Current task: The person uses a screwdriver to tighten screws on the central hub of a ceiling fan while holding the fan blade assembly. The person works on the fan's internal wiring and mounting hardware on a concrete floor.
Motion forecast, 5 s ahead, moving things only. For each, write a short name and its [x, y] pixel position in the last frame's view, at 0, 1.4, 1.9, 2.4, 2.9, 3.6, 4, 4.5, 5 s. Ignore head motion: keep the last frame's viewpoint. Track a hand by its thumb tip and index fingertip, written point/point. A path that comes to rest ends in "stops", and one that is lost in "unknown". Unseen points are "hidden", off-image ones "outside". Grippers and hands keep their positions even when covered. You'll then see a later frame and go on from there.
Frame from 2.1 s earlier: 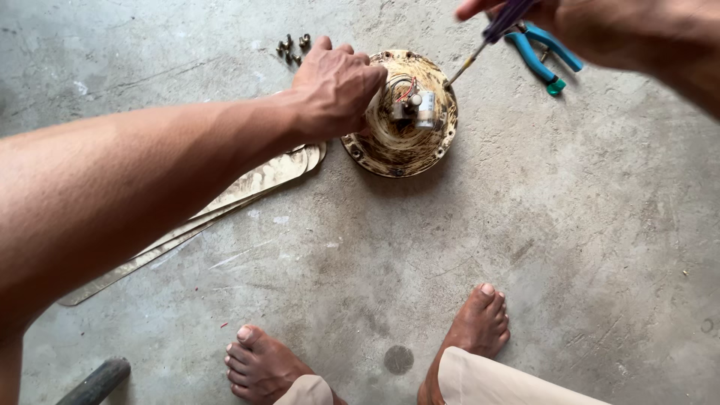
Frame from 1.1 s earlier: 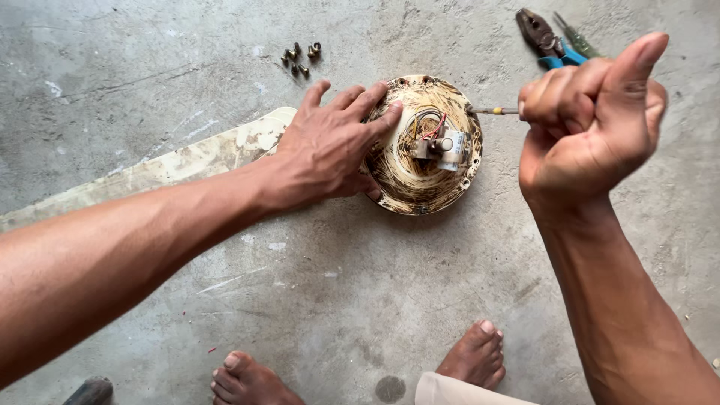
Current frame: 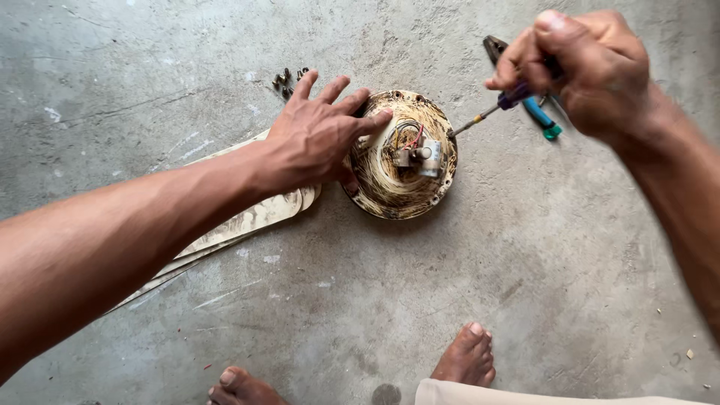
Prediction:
purple-handled screwdriver: [503, 102] [504, 107] [489, 119] [506, 113] [502, 102] [503, 102] [504, 91] [503, 94] [507, 86]
round ceiling fan motor hub: [398, 155] [405, 146] [407, 145] [399, 141] stops
small dark metal screw: [451, 135] [457, 136] [461, 139] [457, 140] [454, 132] [454, 127] [453, 125] [454, 122] [455, 118]
left hand: [351, 186]/[391, 114] [355, 123]/[398, 101] [356, 112]/[401, 96] [346, 124]/[393, 98] [352, 127]/[393, 98] [347, 128]/[391, 97] [345, 127]/[391, 95] [355, 146]/[395, 98] [354, 150]/[394, 96]
right hand: [557, 11]/[539, 87] [530, 101]/[553, 113] [506, 95]/[548, 113] [511, 88]/[554, 111] [516, 94]/[530, 92] [531, 98]/[526, 86] [524, 78]/[532, 65] [514, 79]/[554, 96] [522, 86]/[546, 72]

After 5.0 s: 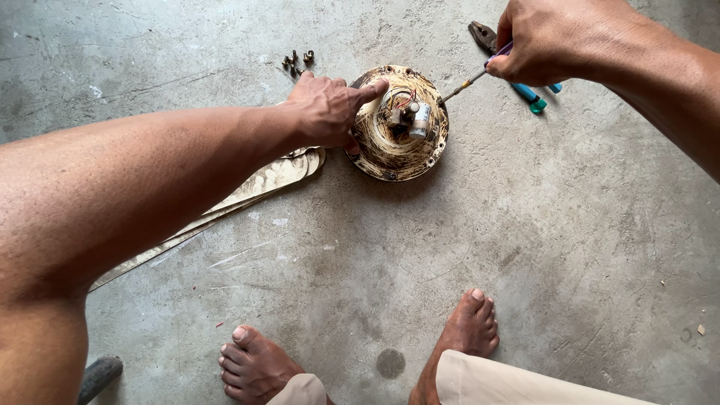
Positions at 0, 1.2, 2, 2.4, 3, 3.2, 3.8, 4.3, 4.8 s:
purple-handled screwdriver: [485, 69] [488, 77] [497, 67] [496, 74] [481, 75] [474, 70] [466, 69] [480, 64] [482, 66]
left hand: [350, 135]/[385, 85] [342, 105]/[385, 86] [358, 142]/[385, 87] [364, 133]/[386, 87] [346, 120]/[378, 83] [346, 112]/[379, 82] stops
right hand: [498, 65]/[518, 54] [493, 52]/[555, 82] [511, 64]/[530, 60] [505, 67]/[532, 70] [497, 54]/[527, 65] [491, 56]/[504, 56] [463, 59]/[481, 51] [486, 46]/[536, 70] [492, 64]/[524, 63]

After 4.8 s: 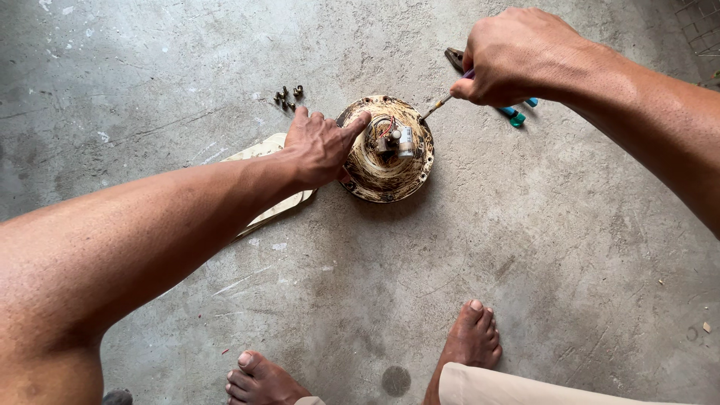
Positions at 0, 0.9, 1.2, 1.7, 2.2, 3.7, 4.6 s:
right hand: [460, 90]/[490, 86] [456, 75]/[503, 87] [464, 85]/[499, 87] [465, 83]/[473, 82] [471, 86]/[456, 79] [482, 81]/[493, 87] [450, 68]/[479, 89]

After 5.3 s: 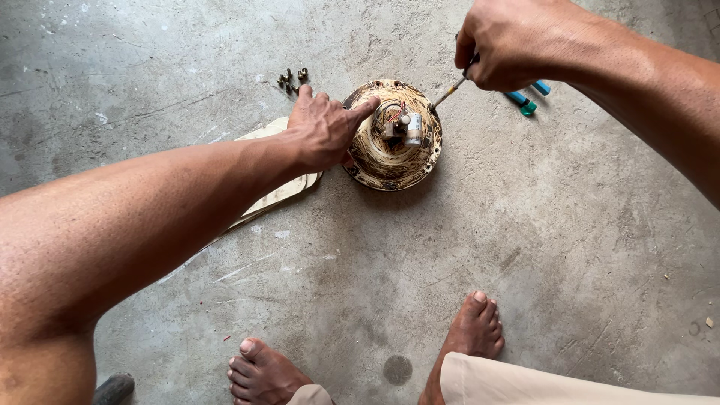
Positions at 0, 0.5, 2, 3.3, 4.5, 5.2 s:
purple-handled screwdriver: [465, 75] [467, 87] [464, 84] [481, 80] [437, 81] [430, 89]
left hand: [345, 138]/[375, 101] [349, 143]/[375, 102] [344, 135]/[376, 102] [345, 140]/[373, 102] [328, 122]/[373, 96] [327, 123]/[374, 97]
right hand: [491, 67]/[470, 61] [487, 66]/[515, 72] [486, 53]/[475, 56] [502, 60]/[503, 60] [421, 100]/[461, 107] [425, 109]/[442, 104]

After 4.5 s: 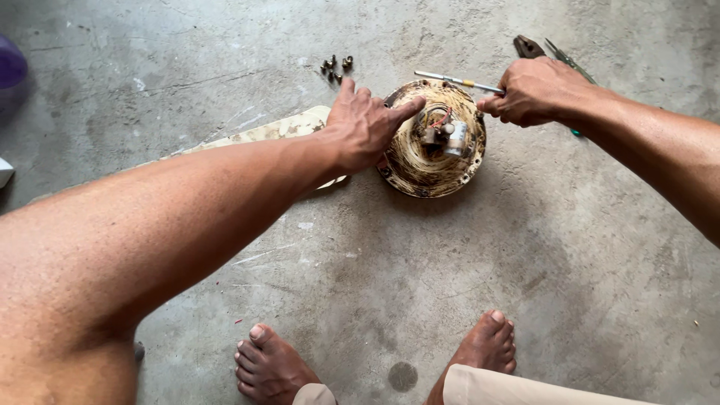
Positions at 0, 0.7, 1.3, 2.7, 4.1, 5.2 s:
purple-handled screwdriver: [497, 90] [485, 97] [496, 91] [512, 101] [492, 116] [541, 100]
small dark metal screw: [479, 110] [478, 115] [482, 112] [467, 103] hidden [327, 88]
left hand: [374, 120]/[426, 98] [373, 120]/[427, 99] [374, 127]/[422, 99] [465, 97]/[445, 96] [304, 62]/[298, 75] [394, 162]/[475, 158]
right hand: [476, 109]/[517, 122] [477, 117]/[495, 114] [498, 111]/[505, 104] [487, 116]/[484, 119] [468, 132]/[468, 132] [521, 113]/[527, 119]

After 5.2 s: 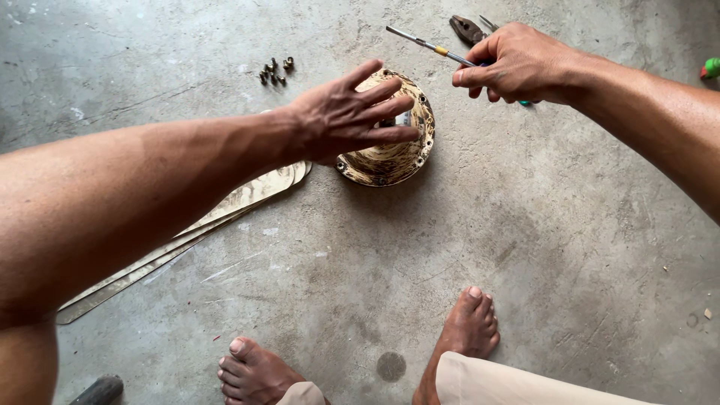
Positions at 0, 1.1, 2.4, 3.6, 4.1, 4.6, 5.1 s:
purple-handled screwdriver: [470, 64] [518, 71] [427, 85] [488, 93] [471, 109] stops
left hand: [343, 148]/[419, 131] [336, 173]/[405, 100] [357, 180]/[357, 85] stops
right hand: [453, 80]/[462, 86] [510, 78]/[521, 95] [416, 89]/[424, 99] [515, 94]/[516, 83] [500, 85]/[523, 101] [497, 90]/[528, 98] [502, 96]/[494, 91]

